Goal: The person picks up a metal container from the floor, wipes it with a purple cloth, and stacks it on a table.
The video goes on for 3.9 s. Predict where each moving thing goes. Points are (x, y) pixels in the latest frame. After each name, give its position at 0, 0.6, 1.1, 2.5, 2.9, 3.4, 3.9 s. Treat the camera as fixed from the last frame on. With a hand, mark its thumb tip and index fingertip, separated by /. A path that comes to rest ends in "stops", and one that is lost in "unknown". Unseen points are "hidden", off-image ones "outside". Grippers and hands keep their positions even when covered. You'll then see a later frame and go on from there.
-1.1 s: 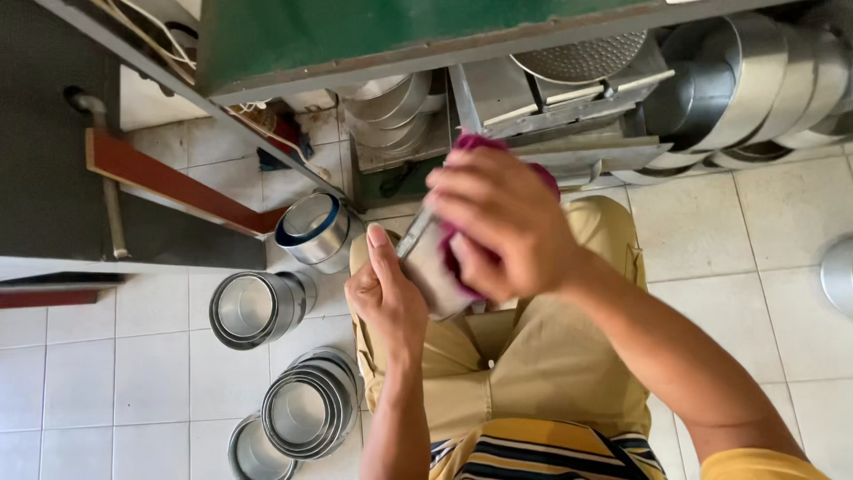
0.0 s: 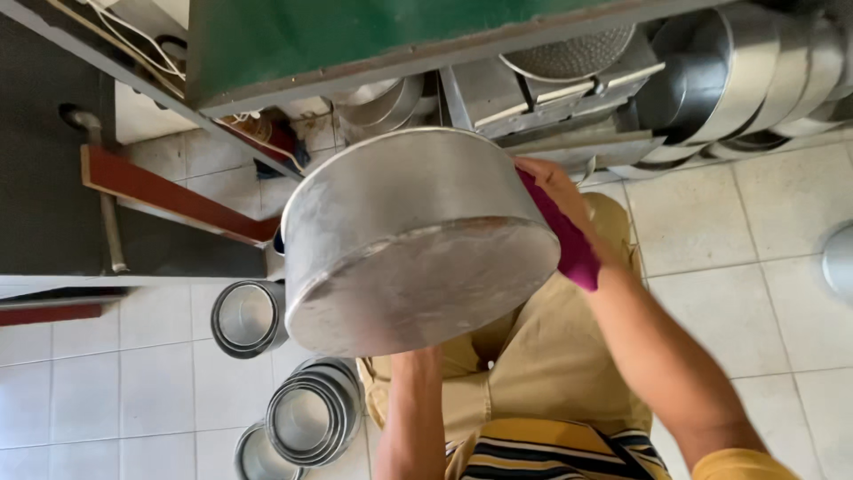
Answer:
round metal cake pan: (418, 243) (418, 203) (441, 193) (462, 220) (491, 187) (461, 194) (427, 159)
purple cloth: (560, 233) (516, 190) (463, 209) (546, 194) (460, 308) (558, 156) (476, 268)
left hand: (341, 232)/(385, 251) (336, 261)/(364, 227) (388, 275)/(367, 262) (342, 326)/(402, 301) (434, 335)/(423, 313) (481, 314)/(438, 325) (485, 274)/(429, 290)
right hand: (524, 181)/(498, 162) (493, 230)/(493, 186) (453, 317)/(411, 294) (590, 130)/(519, 118) (530, 206)/(480, 206) (572, 194)/(563, 136) (519, 187)/(454, 180)

